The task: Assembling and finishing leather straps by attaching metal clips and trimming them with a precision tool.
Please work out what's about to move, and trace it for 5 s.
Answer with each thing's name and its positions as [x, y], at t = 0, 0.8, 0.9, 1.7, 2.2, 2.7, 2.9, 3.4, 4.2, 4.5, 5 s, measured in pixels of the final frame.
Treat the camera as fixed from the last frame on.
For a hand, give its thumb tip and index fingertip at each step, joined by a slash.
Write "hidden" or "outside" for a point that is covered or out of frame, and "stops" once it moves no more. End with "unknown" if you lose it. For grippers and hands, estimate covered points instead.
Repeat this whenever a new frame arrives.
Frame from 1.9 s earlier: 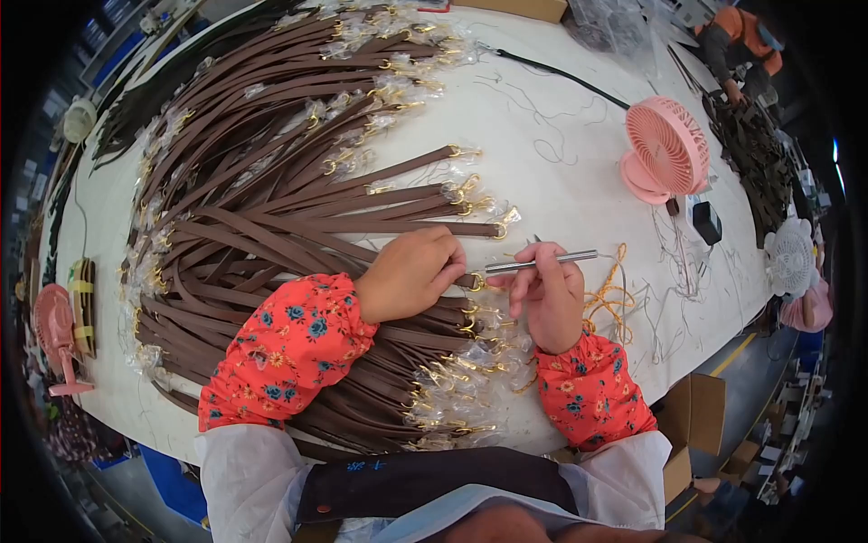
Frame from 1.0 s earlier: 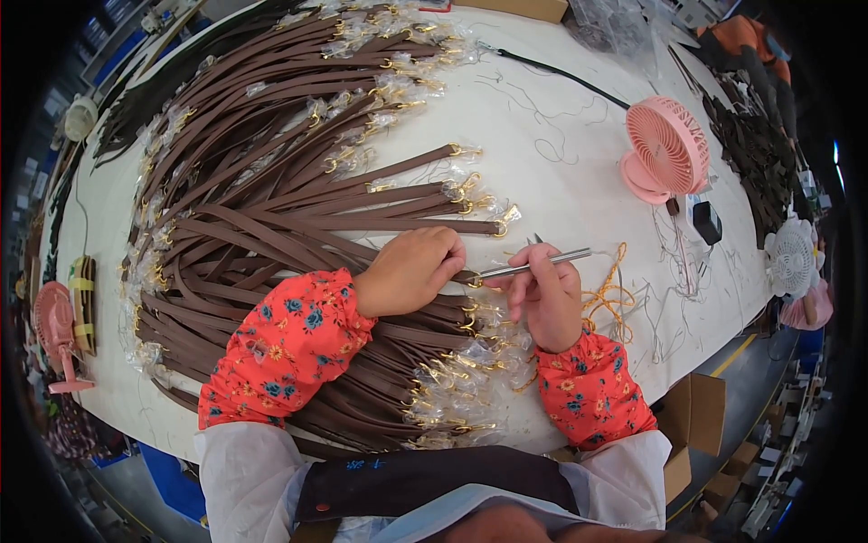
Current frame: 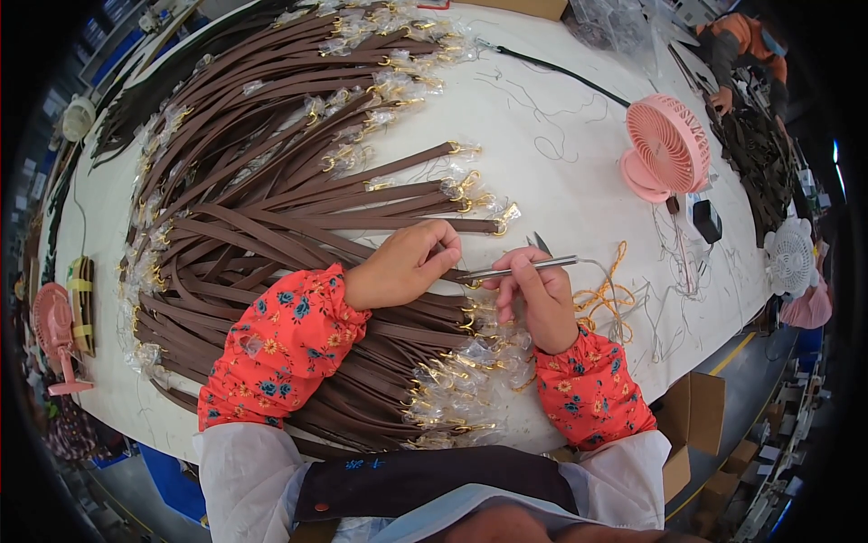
silver pen-shaped heating tool: [522, 267] [532, 264] [529, 264] [523, 268] [536, 269] [536, 268] [539, 260] [533, 268] [541, 261] [532, 262] [514, 269]
left hand: [456, 257]/[451, 253] [458, 277]/[452, 265] [456, 271]/[450, 264] [456, 263]/[446, 263] [439, 280]/[440, 262] [450, 285]/[447, 264] [450, 285]/[457, 268] [452, 261]/[448, 255] [451, 279]/[457, 261] [450, 269]/[455, 258] [451, 272]/[453, 270]
right hand: [521, 256]/[497, 268] [534, 249]/[507, 262] [530, 251]/[504, 264] [521, 257]/[499, 265] [533, 257]/[513, 262] [523, 262]/[506, 244] [529, 254]/[512, 237] [527, 257]/[502, 267] [537, 252]/[513, 255] [521, 257]/[511, 247] [490, 283]/[491, 264]

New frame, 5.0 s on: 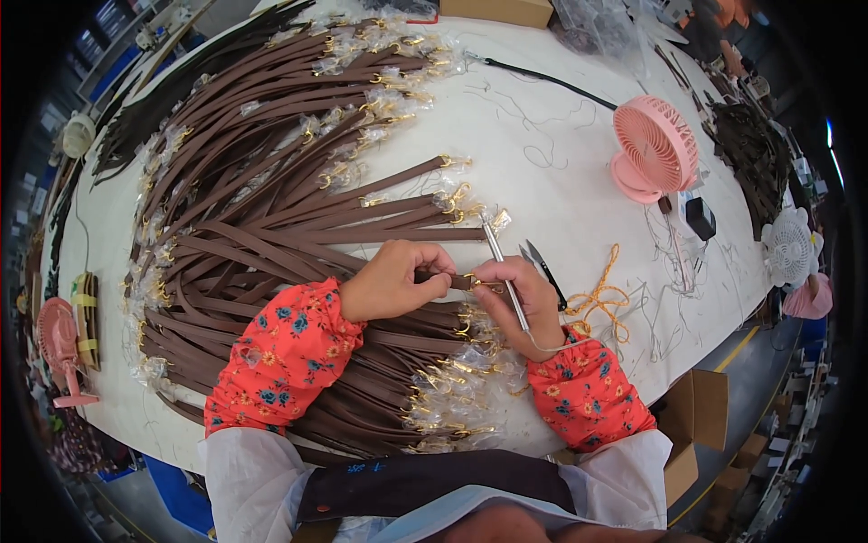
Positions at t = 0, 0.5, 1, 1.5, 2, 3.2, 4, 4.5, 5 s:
silver pen-shaped heating tool: [506, 276] [504, 276] [503, 277] [507, 278] [517, 275] [541, 274] [518, 277] [509, 282] [499, 283]
black thread snips: [545, 273] [545, 273] [545, 273] [545, 273] [545, 273] [518, 278] [495, 288] [481, 289] [470, 285]
right hand: [483, 291]/[483, 272] [480, 291]/[482, 278] [479, 292]/[482, 279] [492, 286]/[490, 275] [498, 279]/[490, 273] [531, 281]/[522, 264] [491, 303]/[502, 276] [492, 298]/[493, 274] [487, 299]/[485, 280]

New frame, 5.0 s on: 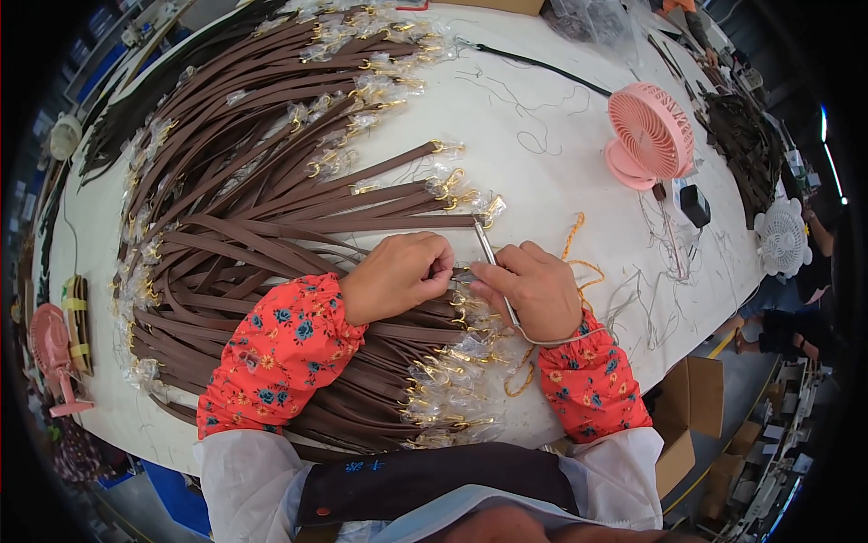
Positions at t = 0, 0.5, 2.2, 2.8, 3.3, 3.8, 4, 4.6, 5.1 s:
silver pen-shaped heating tool: [495, 270] [492, 272] [490, 273] [493, 273] [490, 273] [552, 240] [535, 257] [545, 254] [521, 276]
black thread snips: [467, 273] [465, 276] [462, 277] [462, 278] [460, 278] [527, 239] stops
right hand: [483, 287]/[481, 268] [481, 289]/[486, 276] [478, 288]/[482, 277] [478, 286]/[483, 274] [477, 287]/[481, 276] [532, 247]/[537, 224] [520, 263]/[515, 223] [551, 246]/[520, 242] [511, 270]/[491, 273]

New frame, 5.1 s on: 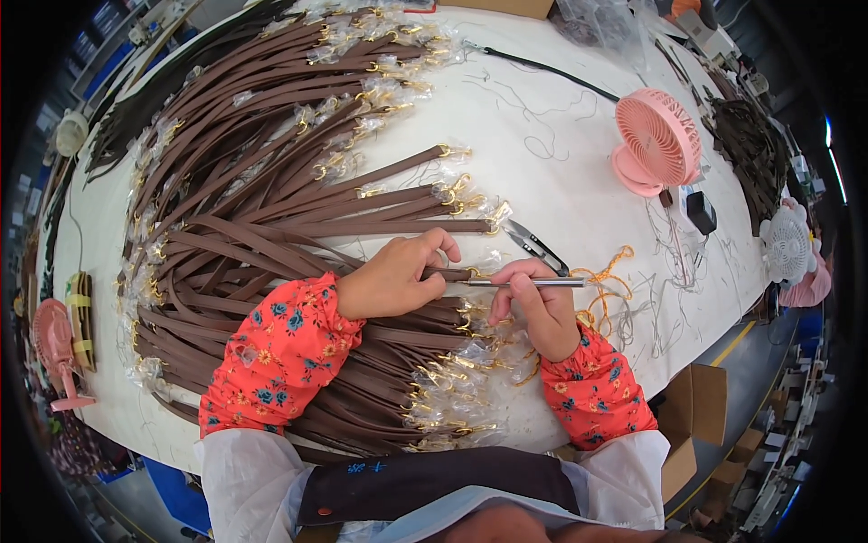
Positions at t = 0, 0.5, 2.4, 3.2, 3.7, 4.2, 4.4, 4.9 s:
silver pen-shaped heating tool: [526, 282] hidden hidden [523, 282] [537, 275] [550, 267] [558, 258] [530, 271]
left hand: [437, 278]/[450, 256] [436, 281]/[449, 257] [435, 280]/[449, 257] [435, 282]/[449, 259] [435, 280]/[448, 258] [439, 281]/[451, 259] [454, 288]/[456, 277] [451, 277]/[445, 270]

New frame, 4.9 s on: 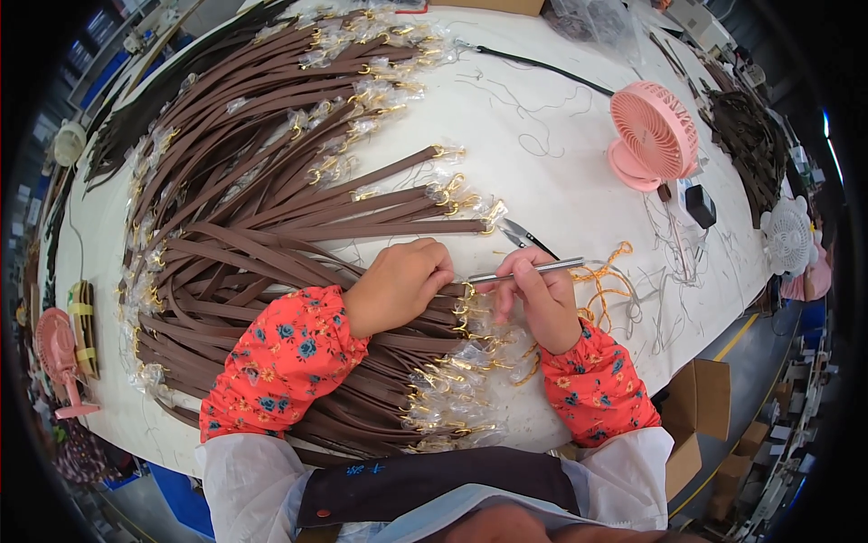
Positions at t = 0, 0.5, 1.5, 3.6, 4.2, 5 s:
silver pen-shaped heating tool: [526, 270] [518, 275] [515, 277] [511, 263] [517, 264] [507, 269]
brown leather strap with gold clip: [457, 227] [457, 227] [457, 227] [457, 259] [467, 266] [470, 273]
left hand: [447, 277]/[441, 270] [440, 294]/[432, 289] [441, 301]/[432, 297] [446, 270]/[444, 247] [447, 268]/[440, 263] [455, 264]/[454, 265]
right hand: [522, 260]/[502, 274] [505, 271]/[489, 280] [503, 273]/[485, 281] [493, 277]/[490, 258] [486, 280]/[493, 262] [483, 285]/[485, 267]

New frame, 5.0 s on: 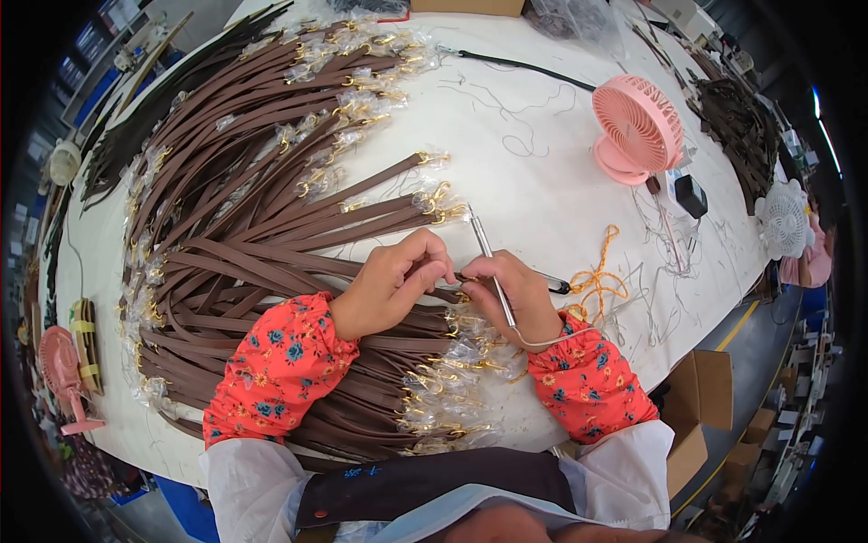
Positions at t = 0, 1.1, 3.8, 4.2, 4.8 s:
silver pen-shaped heating tool: [494, 271] [489, 268] [525, 256] [526, 256] [536, 251]
left hand: [442, 269]/[441, 270] [442, 288]/[432, 268] [455, 271]/[448, 267] [455, 271]/[449, 268] [455, 270]/[456, 258]
right hand: [471, 288]/[472, 270] [487, 283]/[471, 271] [511, 247]/[492, 264] [511, 246]/[493, 263] [528, 235]/[509, 254]

